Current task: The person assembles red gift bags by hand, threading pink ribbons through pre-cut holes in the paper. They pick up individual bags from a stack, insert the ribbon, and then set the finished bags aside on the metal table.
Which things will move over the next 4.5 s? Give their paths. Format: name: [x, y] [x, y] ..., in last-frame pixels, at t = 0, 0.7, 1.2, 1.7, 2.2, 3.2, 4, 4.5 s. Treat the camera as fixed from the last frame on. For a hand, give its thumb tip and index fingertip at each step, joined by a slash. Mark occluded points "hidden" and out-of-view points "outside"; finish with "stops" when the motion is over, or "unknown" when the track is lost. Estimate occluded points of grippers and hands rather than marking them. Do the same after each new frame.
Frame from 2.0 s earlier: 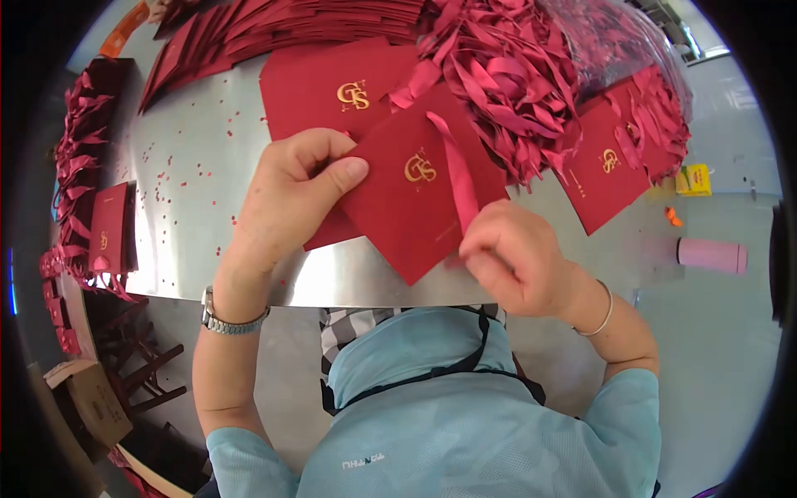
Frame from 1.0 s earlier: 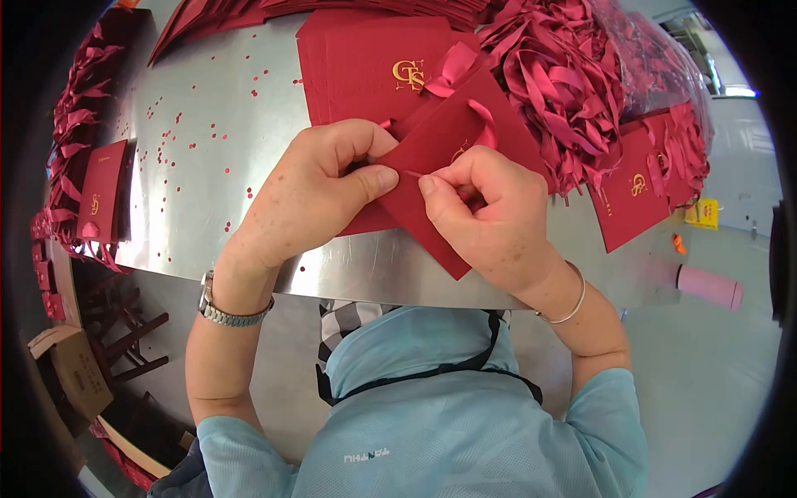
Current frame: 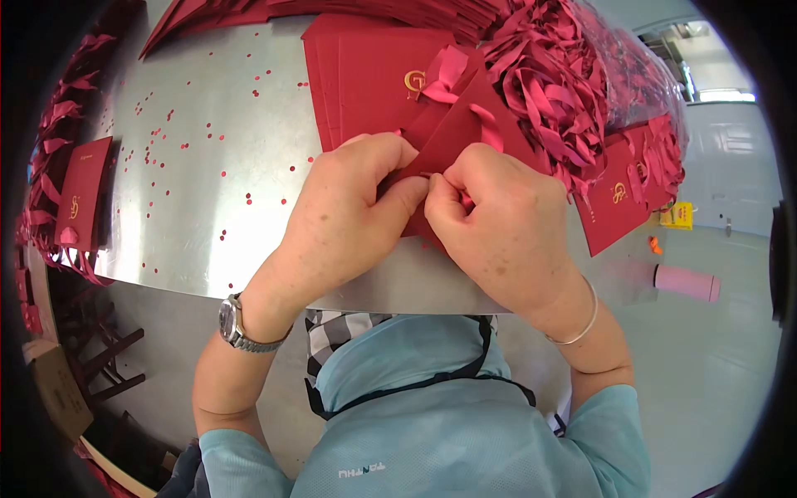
red gift bag with gold logo: [461, 143] [445, 206] [448, 183] [441, 207] [432, 210] [438, 212] [433, 228] [441, 230]
pink ribbon: [489, 131] [481, 124] [481, 131] [486, 133] [475, 134] [482, 136] [435, 217] [437, 219]
left hand: [412, 186]/[403, 176] [399, 185]/[398, 169] [399, 187]/[403, 165] [389, 186]/[404, 178] [389, 186]/[404, 171] [382, 176]/[396, 171] [390, 175]/[401, 161] [394, 185]/[405, 165]
right hand: [442, 177]/[467, 192] [435, 181]/[448, 178] [451, 185]/[454, 177] [441, 187]/[447, 177] [435, 183]/[442, 181] [442, 190]/[451, 184] [426, 173]/[434, 176] [419, 178]/[426, 146]

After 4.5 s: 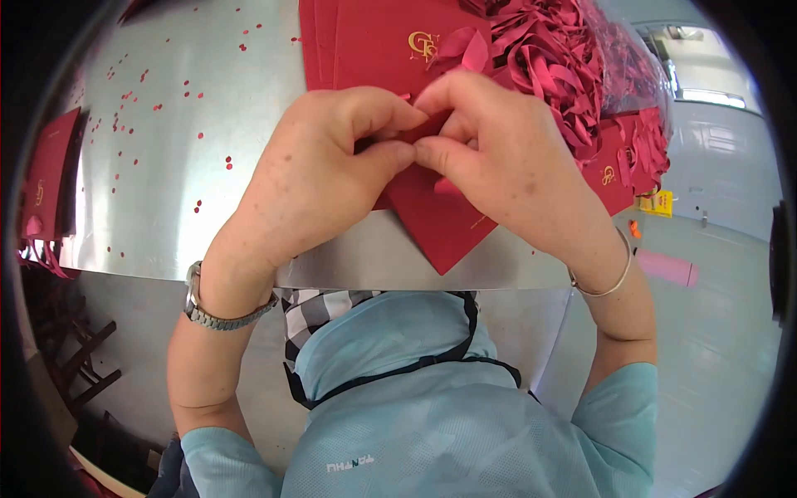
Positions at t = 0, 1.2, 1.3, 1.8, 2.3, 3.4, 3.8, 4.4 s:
red gift bag with gold logo: [448, 199] [453, 171] [455, 172] [458, 171] [551, 235] [586, 156] [610, 152] [624, 161]
pink ribbon: [445, 187] [485, 179] [371, 143] [483, 130] [621, 239] [631, 153] [652, 159] [654, 161]
left hand: [398, 147]/[410, 127] [362, 111]/[380, 103] [251, 45]/[258, 36] [431, 151]/[429, 129] [564, 233]/[591, 214] [510, 263]/[526, 253] [511, 268]/[529, 258] [509, 269]/[531, 256]
right hand: [428, 142]/[438, 107] [466, 262]/[526, 170] [467, 261]/[521, 169] [466, 267]/[501, 193] [604, 259]/[604, 226] [611, 179]/[613, 182] [624, 177]/[634, 182] [600, 179]/[613, 164]

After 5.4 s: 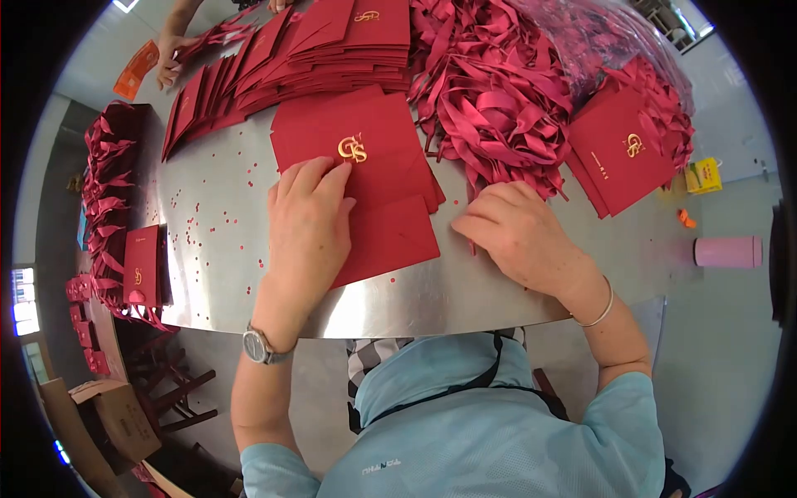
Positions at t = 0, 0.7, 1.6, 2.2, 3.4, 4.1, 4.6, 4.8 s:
red gift bag with gold logo: [357, 162] [387, 261] [397, 282] [398, 290] [410, 288] [422, 298] stops
pink ribbon: [473, 205] [555, 221] [468, 226] [448, 207] hidden [430, 251] [421, 262] [419, 270]
left hand: [344, 201]/[345, 168] [384, 308]/[390, 283] [382, 236]/[378, 221] [374, 243]/[388, 234] [364, 248]/[362, 231] [399, 248]/[404, 239] [363, 269]/[365, 264] [364, 277]/[368, 272]
right hand: [484, 239]/[474, 230] [605, 260]/[615, 227] [433, 292]/[432, 285] [405, 251]/[410, 249] [396, 244]/[383, 221] [418, 267]/[413, 230] [423, 286]/[412, 204] [421, 289]/[403, 234]

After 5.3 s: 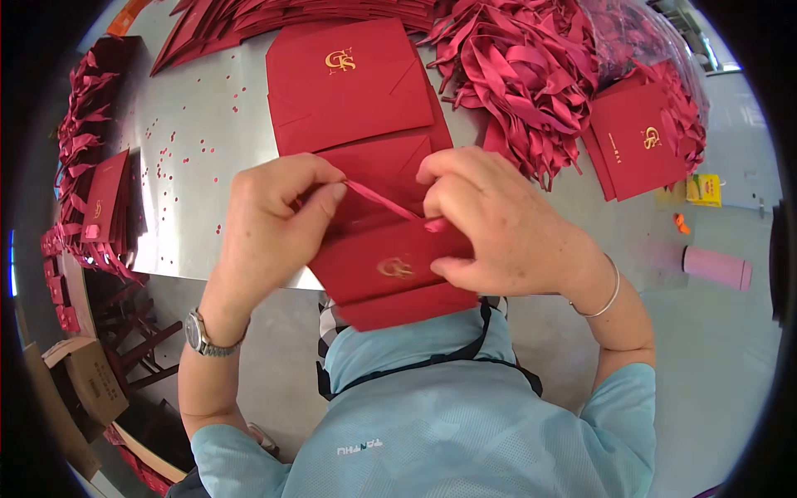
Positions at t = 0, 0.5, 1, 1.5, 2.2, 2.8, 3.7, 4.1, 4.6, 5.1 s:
red gift bag with gold logo: [392, 270] [375, 253] [360, 275] [324, 242] [402, 269] [438, 295] [376, 238] [370, 242] [367, 243] [378, 236]
pink ribbon: [392, 207] [368, 179] [398, 223] [448, 166] [471, 272] [494, 300] [364, 143] [354, 148] stops
left hand: [334, 189]/[334, 181] [289, 148]/[293, 139] [291, 261]/[277, 256] [240, 225]/[239, 225] [358, 269]/[347, 258] [418, 361]/[398, 347] [341, 216]/[354, 192] [335, 225]/[344, 200] [332, 233]/[340, 207] [325, 234]/[340, 206]
right hand: [448, 252]/[440, 216] [447, 240]/[453, 209] [438, 249]/[428, 189] [560, 213]/[547, 173] [389, 190]/[358, 153] [409, 215]/[408, 205] [378, 215]/[405, 225] [365, 230]/[393, 237] [354, 234]/[382, 240] [364, 233]/[381, 231]

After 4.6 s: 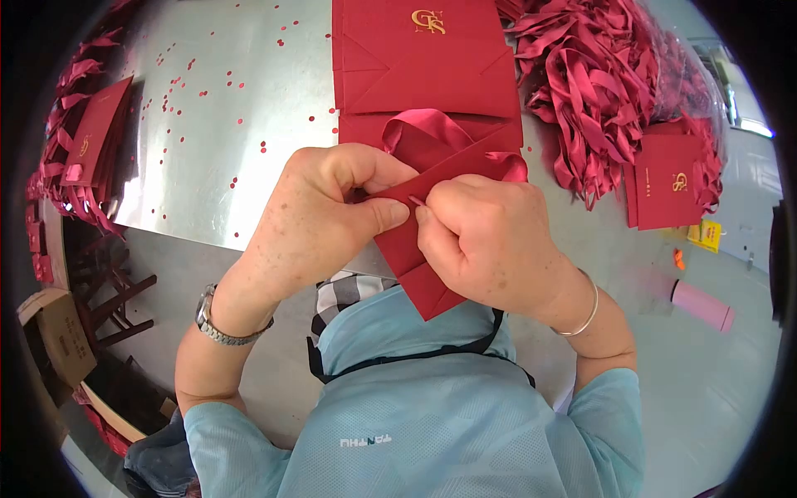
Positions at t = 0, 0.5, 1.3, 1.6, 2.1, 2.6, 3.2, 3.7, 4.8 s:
red gift bag with gold logo: [430, 230] [453, 227] [516, 246] [514, 255] [505, 259] [489, 240] [515, 250] [670, 205] [492, 191]
pink ribbon: [436, 126] [438, 125] [501, 185] [513, 194] [444, 197] [426, 201] [495, 202] [681, 155] [517, 77]
left hand: [390, 211]/[404, 183] [390, 212]/[417, 184] [431, 247]/[463, 243] [423, 263]/[448, 258] [378, 180]/[400, 164] [301, 112]/[308, 111] [465, 231]/[460, 217] [440, 209]/[437, 136] [487, 136]/[484, 102]
right hand: [424, 219]/[453, 232] [434, 219]/[453, 220] [447, 273]/[483, 241] [454, 314]/[501, 266] [483, 305]/[521, 255] [483, 299]/[534, 219] [502, 301]/[566, 231] [644, 274]/[687, 259] [604, 200]/[621, 179]

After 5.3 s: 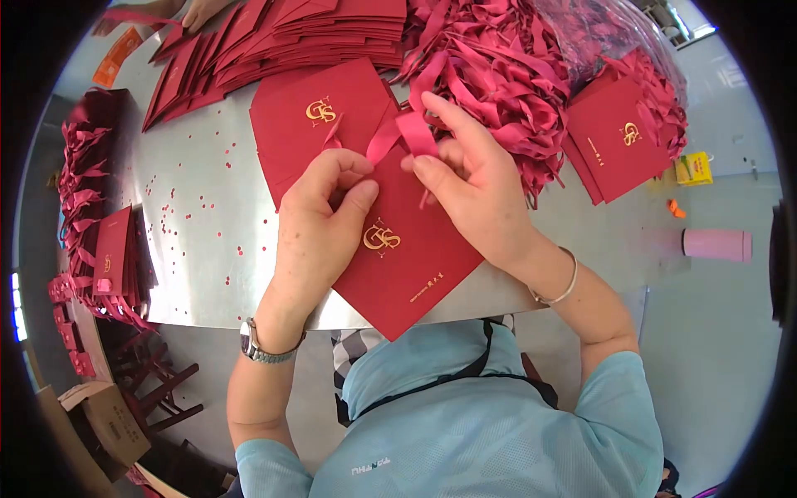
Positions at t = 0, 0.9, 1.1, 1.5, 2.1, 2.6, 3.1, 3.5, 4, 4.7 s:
red gift bag with gold logo: [396, 247] [399, 263] [389, 265] [381, 267] [383, 267] [373, 278] [375, 275] [380, 264] [378, 257] [393, 254]
pink ribbon: [380, 143] [389, 151] [384, 154] [374, 162] [370, 159] [368, 169] [360, 169] [351, 160] [335, 153] [328, 145]
pink ribbon: [417, 134] [438, 157] [473, 167] [468, 162] [472, 158] [450, 161] [441, 163] [442, 162] [458, 157] [474, 153]
left hand: [375, 189]/[366, 167] [383, 216]/[374, 187] [368, 218]/[360, 191] [361, 217]/[368, 205] [359, 215]/[364, 198] [360, 235]/[362, 212] [357, 228]/[362, 208] [355, 215]/[358, 200] [349, 209]/[352, 190] [354, 216]/[354, 193]
right hand: [419, 163]/[426, 97] [439, 203]/[432, 186] [428, 242]/[428, 219] [400, 226]/[402, 220] [391, 207]/[395, 203] [390, 223]/[394, 219] [384, 223]/[384, 222] [375, 211]/[388, 213] [367, 199]/[377, 201] [361, 197]/[371, 190]

